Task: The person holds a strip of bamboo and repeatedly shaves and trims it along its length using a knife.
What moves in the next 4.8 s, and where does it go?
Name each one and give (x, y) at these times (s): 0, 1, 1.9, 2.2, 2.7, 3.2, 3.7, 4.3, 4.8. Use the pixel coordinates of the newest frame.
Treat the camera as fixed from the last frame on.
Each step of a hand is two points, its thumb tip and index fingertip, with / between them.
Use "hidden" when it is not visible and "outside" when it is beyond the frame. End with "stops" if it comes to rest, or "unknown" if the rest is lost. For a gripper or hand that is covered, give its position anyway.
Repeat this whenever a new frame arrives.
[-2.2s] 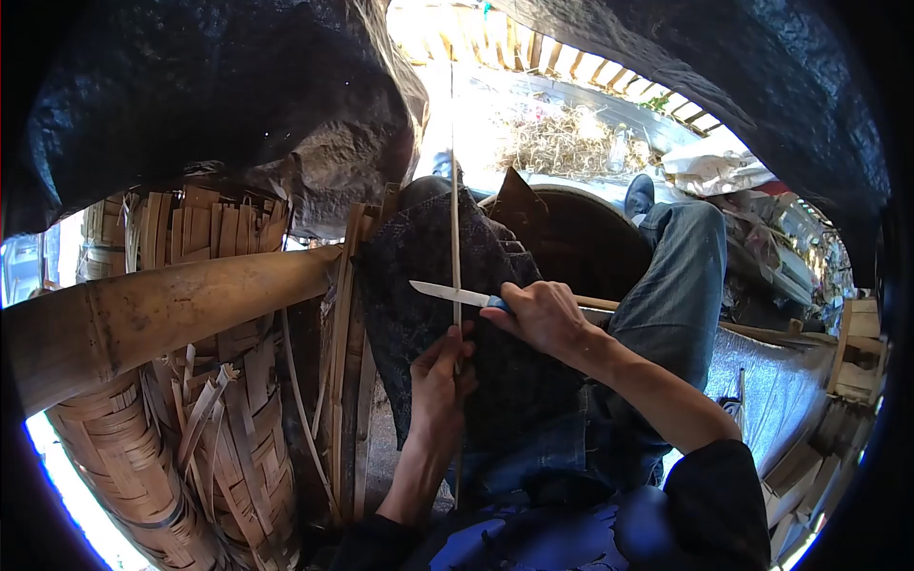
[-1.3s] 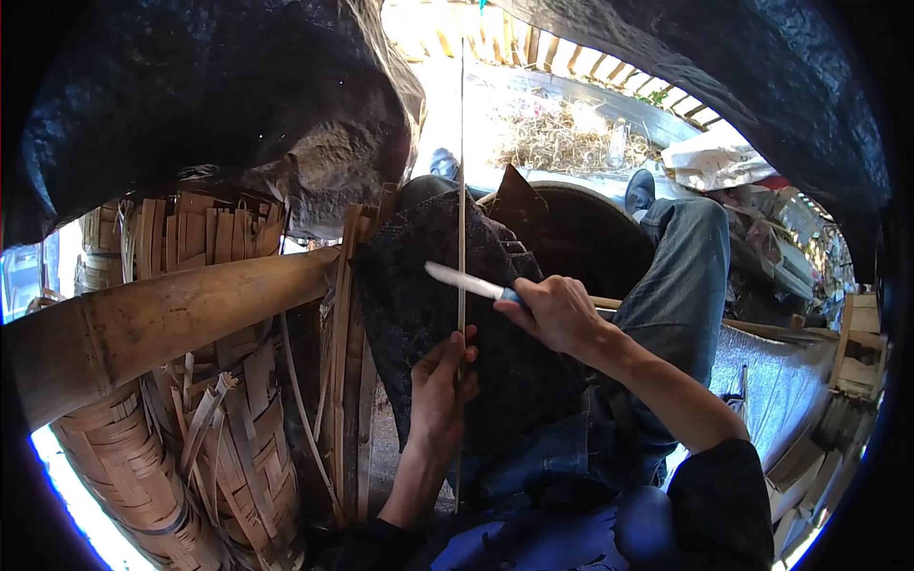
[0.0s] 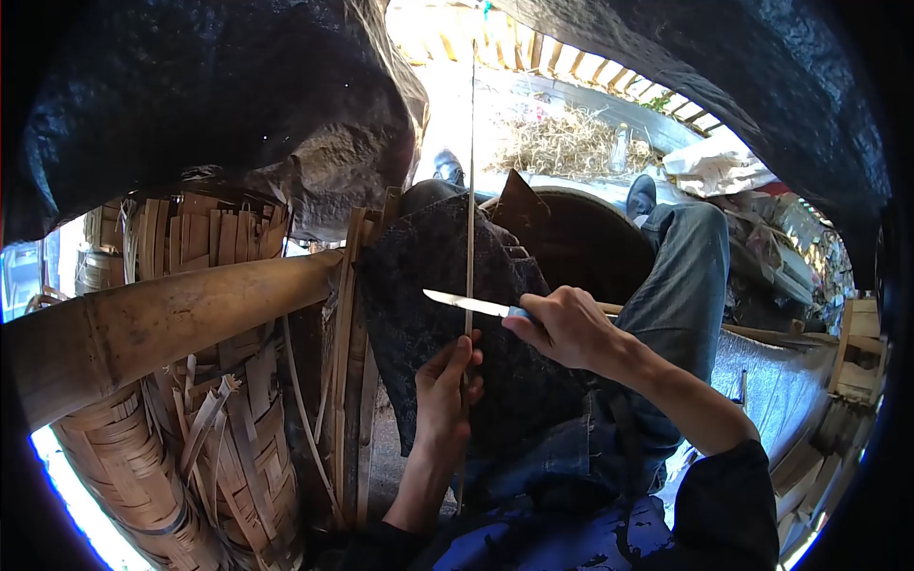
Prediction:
long thin bamboo strip: (470, 268) (469, 255) (444, 253) (455, 252) (447, 260) (458, 263) (469, 263) (469, 262) (447, 263)
knife with blue handle: (487, 307) (488, 281) (483, 273) (481, 270) (469, 298) (473, 167) (485, 295) (482, 179) (469, 310)
left hand: (465, 340)/(476, 336) (464, 340)/(477, 337) (434, 340)/(460, 340) (446, 336)/(478, 344) (444, 335)/(470, 352) (452, 339)/(476, 355) (466, 339)/(486, 350) (462, 336)/(483, 347) (437, 335)/(458, 348)
right hand: (506, 321)/(538, 322) (504, 291)/(537, 302) (489, 128)/(516, 168) (505, 283)/(532, 299) (481, 315)/(518, 311) (478, 173)/(514, 202) (496, 310)/(544, 313) (498, 193)/(538, 204) (487, 326)/(516, 320)

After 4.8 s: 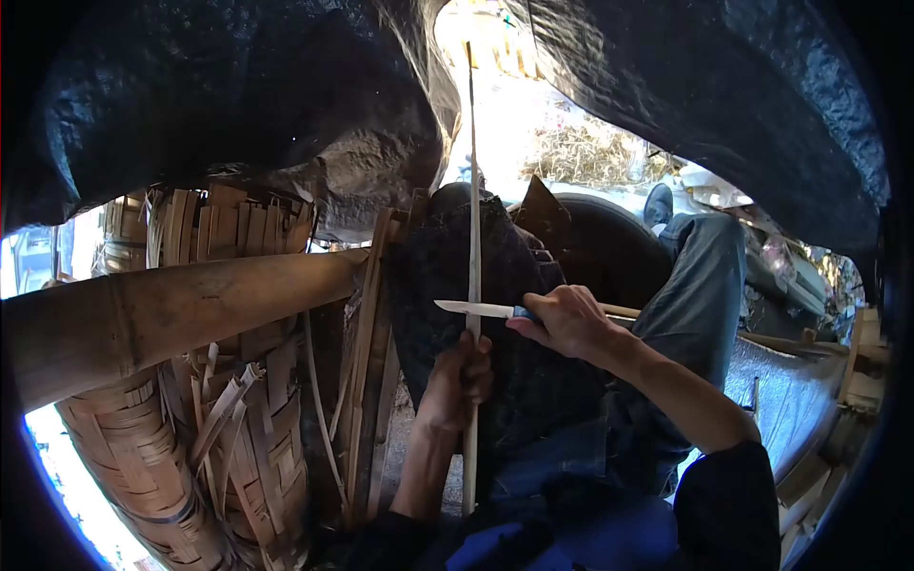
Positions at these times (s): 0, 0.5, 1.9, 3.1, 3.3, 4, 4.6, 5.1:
long thin bamboo strip: (476, 264) (471, 272) (487, 262) (493, 263) (492, 264) (488, 268) (481, 268) (496, 276)
knife with blue handle: (494, 310) (495, 223) hidden (517, 211) (508, 303) (507, 261) (498, 301) (488, 232)
left hand: (463, 333)/(484, 346) (463, 341)/(482, 358) (481, 331)/(505, 338) (484, 333)/(510, 340) (483, 332)/(508, 342) (476, 333)/(502, 346) (473, 330)/(496, 349) (488, 339)/(507, 357)
right hand: (512, 325)/(540, 321) (499, 236)/(528, 247) (526, 188)/(551, 223) (535, 230)/(565, 252) (519, 316)/(553, 321) (526, 276)/(547, 292) (507, 317)/(544, 315) (500, 242)/(530, 257)

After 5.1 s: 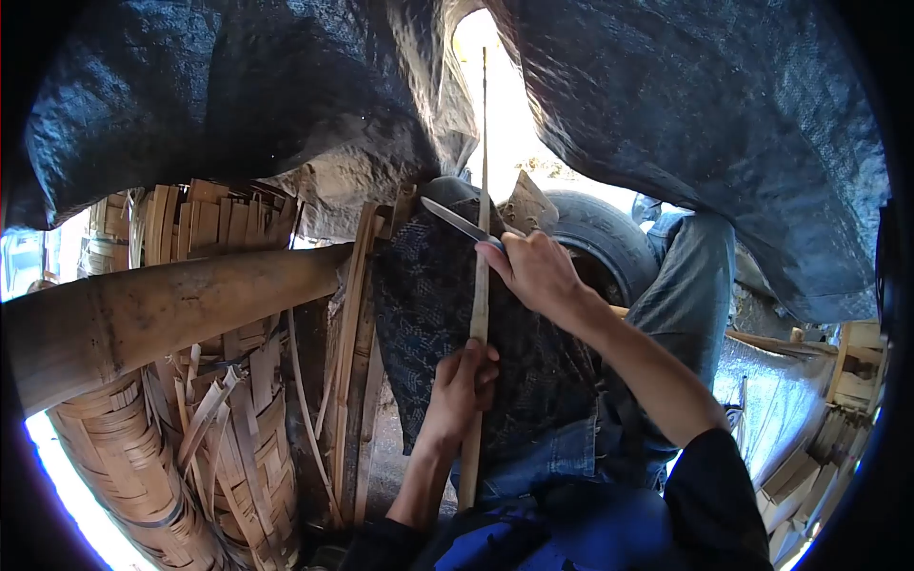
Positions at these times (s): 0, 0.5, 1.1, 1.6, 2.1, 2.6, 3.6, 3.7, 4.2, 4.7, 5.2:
long thin bamboo strip: (481, 276) (467, 265) (479, 257) (485, 273) (480, 262) (485, 266) (478, 264) (474, 263) (461, 260) (456, 261) (450, 262)
knife with blue handle: (473, 230) (501, 302) (489, 272) (505, 265) (498, 284) (499, 304) (502, 318) (498, 317) (477, 309) (473, 233) (477, 298)
left hand: (472, 339)/(492, 357) (454, 332)/(478, 349) (460, 329)/(491, 344) (472, 334)/(497, 347) (467, 330)/(492, 344) (479, 333)/(500, 342) (457, 329)/(488, 346) (452, 329)/(482, 347) (447, 327)/(475, 347) (443, 330)/(462, 353) (439, 328)/(452, 351)
right hand: (485, 241)/(516, 256) (515, 315)/(548, 316) (514, 281)/(538, 296) (516, 283)/(550, 294) (519, 297)/(548, 309) (507, 319)/(548, 327) (522, 332)/(549, 327) (516, 333)/(544, 325) (487, 326)/(519, 316) (496, 241)/(519, 268) (487, 312)/(521, 310)

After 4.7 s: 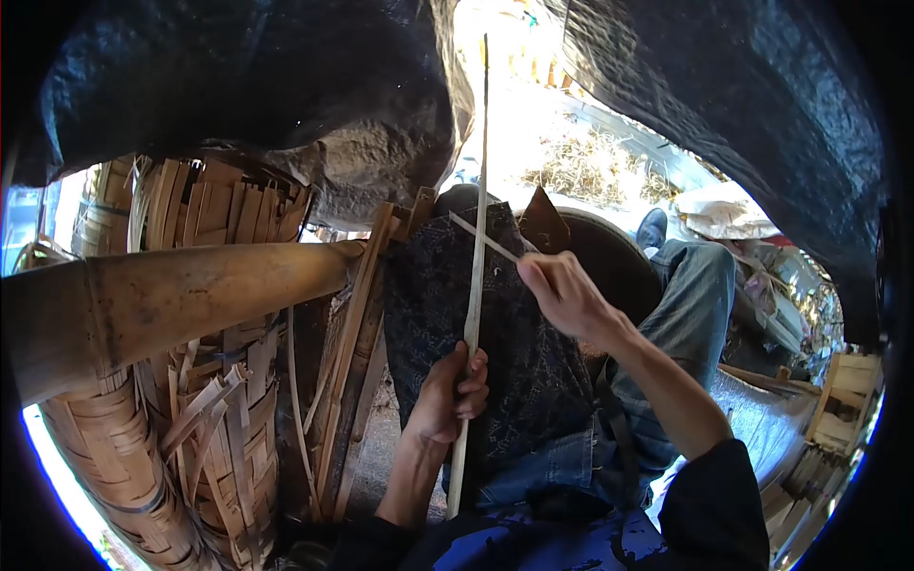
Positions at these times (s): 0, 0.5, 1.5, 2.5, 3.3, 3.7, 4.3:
long thin bamboo strip: (477, 274) (470, 274) (480, 274) (491, 271) stops
knife with blue handle: (498, 248) (493, 312) (499, 321) (505, 312) (510, 266) (505, 314) (512, 271)
left hand: (457, 342)/(474, 367) (453, 339)/(464, 364) (459, 343)/(472, 367) (470, 344)/(491, 369) stops
right hand: (522, 261)/(538, 288) (502, 328)/(534, 328) (521, 333)/(542, 331) (524, 326)/(545, 331) (531, 283)/(544, 308) (520, 323)/(542, 327) (530, 288)/(544, 307)

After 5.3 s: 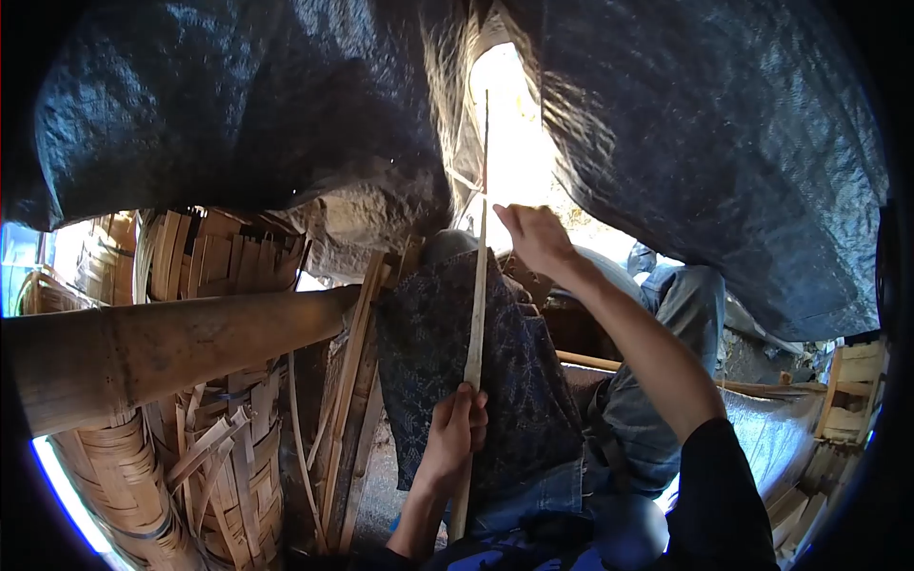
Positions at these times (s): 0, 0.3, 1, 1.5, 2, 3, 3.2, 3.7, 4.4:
knife with blue handle: (480, 193) (502, 306) (474, 280) (485, 324) (497, 374) (502, 347) (495, 363) (485, 281) (489, 360)
right hand: (495, 207)/(513, 233) (523, 315)/(540, 338) (485, 297)/(505, 308) (504, 204)/(526, 234) (512, 388)/(542, 388) (522, 361)/(540, 372) (508, 376)/(537, 376) (498, 298)/(527, 305) (502, 374)/(527, 366)

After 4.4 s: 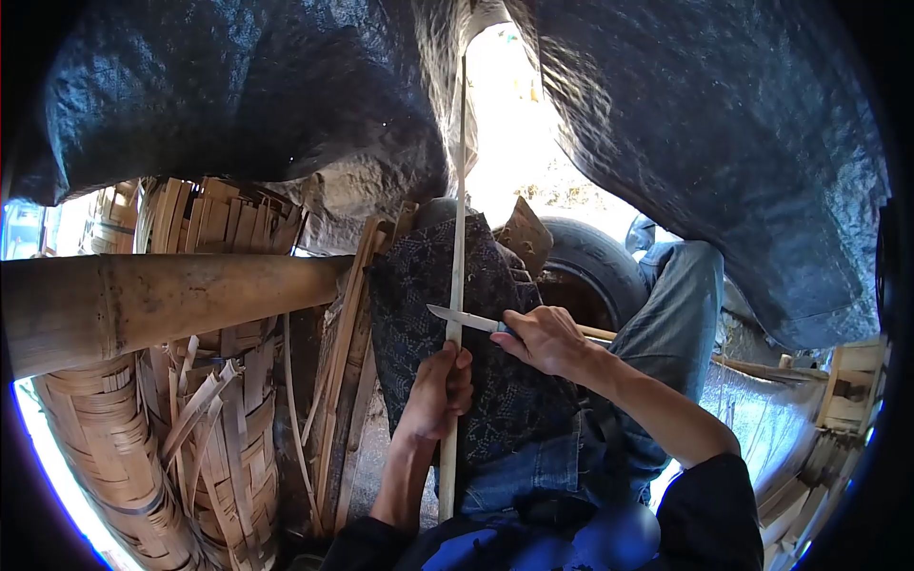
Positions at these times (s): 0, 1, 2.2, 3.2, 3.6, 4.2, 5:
long thin bamboo strip: (458, 276) (450, 273) (474, 277) (480, 278) (488, 290) (471, 285) (491, 281)
knife with blue handle: (481, 323) (474, 313) (497, 217) (493, 322) (498, 286) (493, 273) (514, 181)
left hand: (448, 341)/(461, 364) (436, 342)/(439, 366) (451, 350)/(477, 367) (472, 346)/(481, 349) (485, 349)/(489, 354) (469, 346)/(480, 354) (483, 347)/(491, 351)
right hand: (494, 337)/(520, 330) (489, 323)/(514, 324) (512, 234)/(534, 245) (507, 334)/(539, 338) (506, 303)/(538, 314) (515, 285)/(539, 310) (523, 191)/(547, 217)

